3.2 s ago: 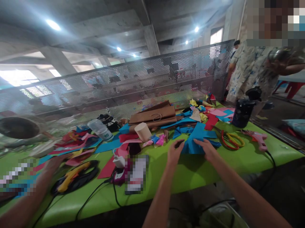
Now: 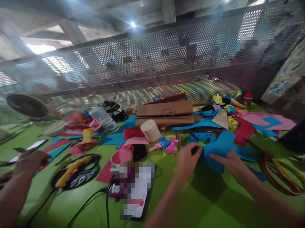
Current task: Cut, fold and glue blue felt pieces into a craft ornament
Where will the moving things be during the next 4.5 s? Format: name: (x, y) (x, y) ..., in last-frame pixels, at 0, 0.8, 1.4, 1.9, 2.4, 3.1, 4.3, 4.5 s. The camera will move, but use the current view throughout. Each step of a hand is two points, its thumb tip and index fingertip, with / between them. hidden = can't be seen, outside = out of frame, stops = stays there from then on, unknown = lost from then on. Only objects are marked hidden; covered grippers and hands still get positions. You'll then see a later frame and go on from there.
folded blue felt piece: (214, 156) (214, 158) (213, 159) (213, 159) (213, 154) (214, 148) (213, 151) (216, 150)
wide blue felt strip: (225, 141) (224, 142) (224, 142) (227, 143) (228, 144) (230, 142) (230, 143) (235, 143)
left hand: (201, 148)/(203, 149) (203, 152)/(205, 154) (201, 150)/(204, 151) (202, 149)/(204, 150) (200, 152)/(206, 144) (207, 153)/(204, 141) (200, 153)/(201, 148) (205, 151)/(206, 147)
right hand: (210, 155)/(211, 159) (209, 154)/(221, 164) (210, 151)/(225, 161) (210, 153)/(219, 162) (209, 154)/(211, 154) (210, 153)/(218, 159) (211, 151)/(217, 157) (213, 149)/(214, 155)

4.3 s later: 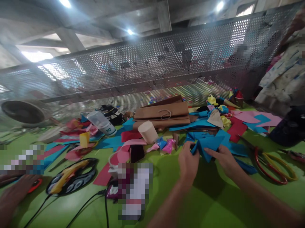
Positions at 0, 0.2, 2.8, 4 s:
folded blue felt piece: (207, 148) (210, 146) (209, 142) (212, 146)
wide blue felt strip: (222, 139) (225, 138) (230, 137) (246, 143)
left hand: (196, 150)/(196, 146) (200, 148)/(201, 145) (202, 149)/(203, 142) (199, 151)/(205, 144)
right hand: (205, 148)/(211, 153) (207, 146)/(208, 151) (217, 136)/(216, 139) (213, 146)/(212, 142)

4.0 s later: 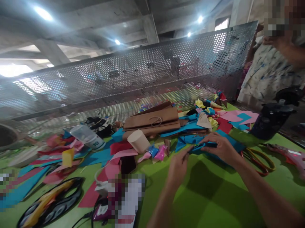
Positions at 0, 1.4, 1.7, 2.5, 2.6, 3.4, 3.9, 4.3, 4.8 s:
folded blue felt piece: (200, 148) (201, 154) (200, 152) (200, 161) (199, 159) (191, 150) stops
left hand: (189, 154)/(194, 146) (190, 154)/(191, 154) (187, 153)/(189, 150) (193, 154)/(194, 154) (190, 152)/(192, 153) (183, 146)/(183, 150) (184, 147)/(183, 150) (185, 147)/(186, 148) (183, 146)/(186, 146)
right hand: (201, 148)/(200, 144) (201, 147)/(203, 147) (201, 147)/(204, 147) (196, 150)/(197, 153) (197, 147)/(196, 147) (205, 137)/(204, 136) (203, 139)/(202, 139) (195, 151)/(194, 140) (196, 151)/(194, 139)

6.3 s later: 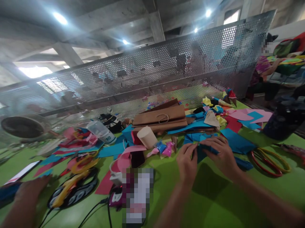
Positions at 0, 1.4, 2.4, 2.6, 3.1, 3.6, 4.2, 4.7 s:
folded blue felt piece: (202, 151) (207, 153) (204, 146) (207, 148) (205, 145) (208, 152) (208, 159) (203, 158)
left hand: (195, 148)/(199, 144) (198, 153)/(201, 150) (190, 151)/(194, 146) (190, 150)/(195, 146) (193, 150)/(198, 148) (196, 151)/(201, 147) (199, 152)/(202, 147) (197, 151)/(200, 146)
right hand: (203, 148)/(200, 144) (207, 152)/(205, 150) (212, 139)/(208, 135) (214, 135)/(208, 136) (210, 142)/(208, 136) unknown

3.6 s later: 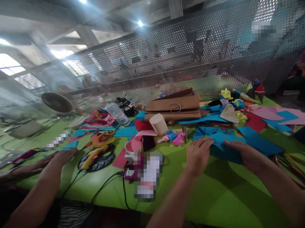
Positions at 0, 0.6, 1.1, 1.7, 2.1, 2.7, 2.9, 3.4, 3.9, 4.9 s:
folded blue felt piece: (223, 148) (222, 155) (217, 153) (216, 150) (217, 150) (215, 152) (214, 152) stops
left hand: (210, 145)/(216, 142) (212, 147)/(217, 143) (210, 145)/(214, 141) (211, 146)/(217, 142) (212, 146)/(216, 143) (214, 145)/(215, 143) (213, 144)/(214, 143) (209, 140)/(207, 140) stops

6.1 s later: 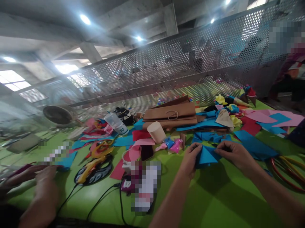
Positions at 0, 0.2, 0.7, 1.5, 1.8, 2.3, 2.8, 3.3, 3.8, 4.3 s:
right hand: (214, 150)/(218, 153) (213, 149)/(218, 153) (214, 149)/(216, 152) (217, 155)/(206, 147) (214, 154)/(206, 151) (213, 156)/(206, 149) (216, 153)/(209, 146) (214, 152)/(210, 151) (212, 153)/(212, 155) (215, 144)/(216, 149)

